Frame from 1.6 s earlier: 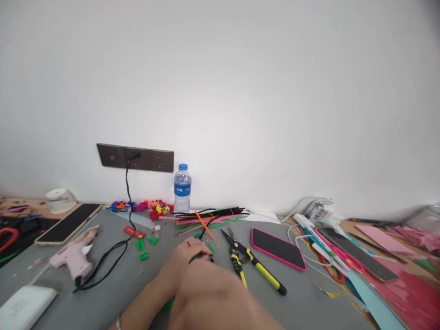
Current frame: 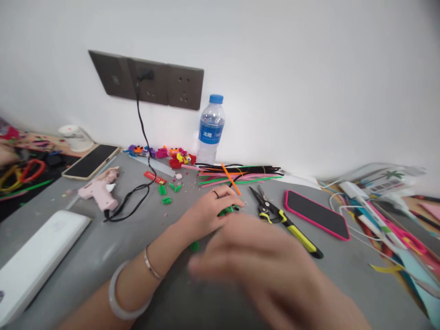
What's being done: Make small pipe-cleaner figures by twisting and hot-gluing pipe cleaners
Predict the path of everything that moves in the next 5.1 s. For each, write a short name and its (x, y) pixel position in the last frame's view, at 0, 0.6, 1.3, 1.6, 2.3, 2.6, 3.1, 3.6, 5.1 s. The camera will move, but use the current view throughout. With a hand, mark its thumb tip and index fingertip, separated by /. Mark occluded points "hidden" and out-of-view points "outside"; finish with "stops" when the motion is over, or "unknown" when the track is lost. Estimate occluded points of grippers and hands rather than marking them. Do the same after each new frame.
green and blue pipe-cleaner figure: (225, 212) (227, 207) (222, 196) (187, 171) (238, 195) (234, 193) (229, 183) (234, 185) (221, 180)
left hand: (234, 210)/(244, 209) (227, 204)/(229, 202) (214, 185)/(218, 189) (181, 156)/(185, 162) (228, 190)/(227, 188) (225, 184)/(225, 188) (222, 179)/(220, 178) (229, 190)/(226, 184) (220, 187)/(209, 183)

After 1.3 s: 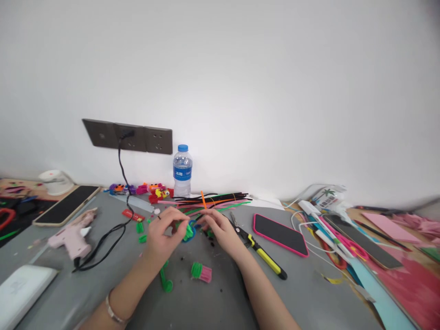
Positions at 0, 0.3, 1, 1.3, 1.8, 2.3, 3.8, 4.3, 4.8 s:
green and blue pipe-cleaner figure: (188, 230) (161, 210) (204, 227) (201, 225) (196, 217) (199, 219) (190, 215) (193, 218) (204, 230)
left hand: (184, 220)/(188, 223) (156, 197)/(161, 201) (197, 223)/(198, 221) (194, 218)/(196, 221) (192, 214)/(192, 212) (198, 223)/(197, 217) (192, 221)/(183, 218) (193, 224)/(193, 216) (201, 232)/(203, 228)
right hand: (205, 215)/(200, 214) (207, 214)/(204, 211) (209, 213)/(210, 206) (210, 211)/(209, 206) (206, 215)/(206, 215) (205, 217)/(205, 220) (203, 222)/(201, 223) (205, 223)/(200, 227) (213, 217)/(210, 220)

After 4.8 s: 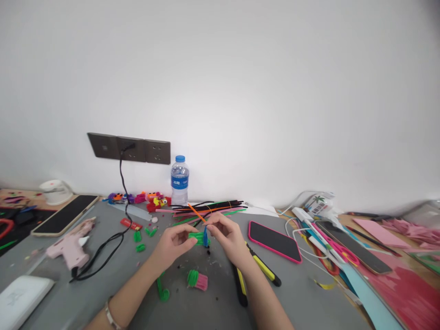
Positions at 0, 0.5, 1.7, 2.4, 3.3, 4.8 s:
green and blue pipe-cleaner figure: (200, 237) (201, 241) (199, 230) (193, 228) (193, 234) (195, 229)
left hand: (198, 239)/(199, 235) (198, 242)/(201, 237) (195, 231)/(194, 230) (192, 223)/(191, 233) (192, 224)/(195, 235) (195, 235)/(198, 224)
right hand: (209, 224)/(206, 228) (206, 228)/(202, 233) (205, 223)/(202, 229) (200, 229)/(201, 230) (198, 241)/(194, 226) (204, 226)/(204, 225)

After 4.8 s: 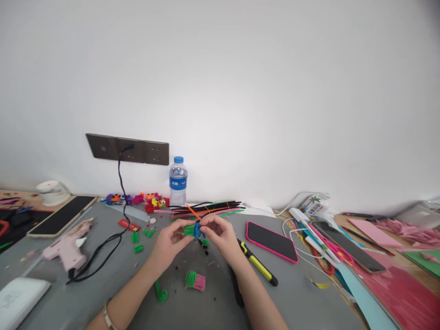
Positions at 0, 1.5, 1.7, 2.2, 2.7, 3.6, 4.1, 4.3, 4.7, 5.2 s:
green and blue pipe-cleaner figure: (193, 230) (194, 228) (191, 228) (186, 221) (189, 225) (188, 240) (191, 244) (195, 234) (193, 231) (193, 230)
left hand: (193, 235)/(196, 225) (195, 232)/(197, 226) (192, 227)/(196, 228) (183, 218)/(184, 225) (189, 227)/(190, 222) (190, 243)/(194, 244) (193, 247)/(196, 245) (195, 245)/(197, 226) (193, 239)/(196, 225) (193, 238)/(194, 230)
right hand: (202, 227)/(202, 226) (201, 227)/(198, 225) (202, 226)/(201, 227) (202, 225)/(202, 229) (198, 231)/(197, 235) (195, 240)/(197, 241) (198, 249)/(200, 247) (200, 239)/(202, 240) (197, 235)/(200, 236) (198, 229)/(201, 234)

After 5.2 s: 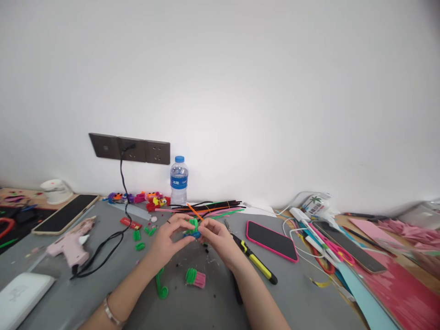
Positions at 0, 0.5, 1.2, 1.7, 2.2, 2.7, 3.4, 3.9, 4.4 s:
left hand: (193, 236)/(195, 229) (190, 226)/(189, 219) (190, 224)/(190, 220) (190, 225)/(184, 228) (194, 228)/(187, 233) (193, 230)/(192, 227) (190, 225)/(188, 229) (190, 223)/(189, 229) (189, 223)/(191, 227)
right hand: (198, 227)/(201, 232) (199, 230)/(199, 228) (196, 232)/(197, 234) (193, 231)/(197, 233) (193, 236)/(189, 226) (194, 233)/(194, 225) (190, 239)/(188, 225) (194, 234)/(191, 221) (189, 237)/(191, 216)

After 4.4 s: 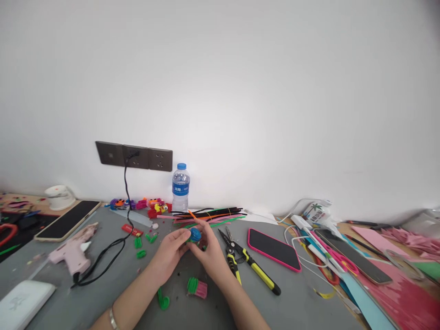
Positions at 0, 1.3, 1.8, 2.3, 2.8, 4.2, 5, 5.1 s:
green and blue pipe-cleaner figure: (195, 236) (194, 231) (199, 230) (200, 231) (199, 229) (194, 239) (191, 240) (193, 244)
left hand: (191, 230)/(193, 234) (190, 228)/(188, 234) (190, 230)/(188, 237) (191, 235)/(185, 248) (190, 234)/(184, 247) (187, 235)/(191, 226) (190, 231)/(183, 237) (192, 233)/(184, 240)
right hand: (190, 245)/(193, 222) (191, 239)/(194, 229) (198, 234)/(197, 236) (199, 235)/(198, 234) (197, 230)/(196, 242) (198, 235)/(191, 251) (197, 232)/(195, 231) (196, 234)/(193, 231)

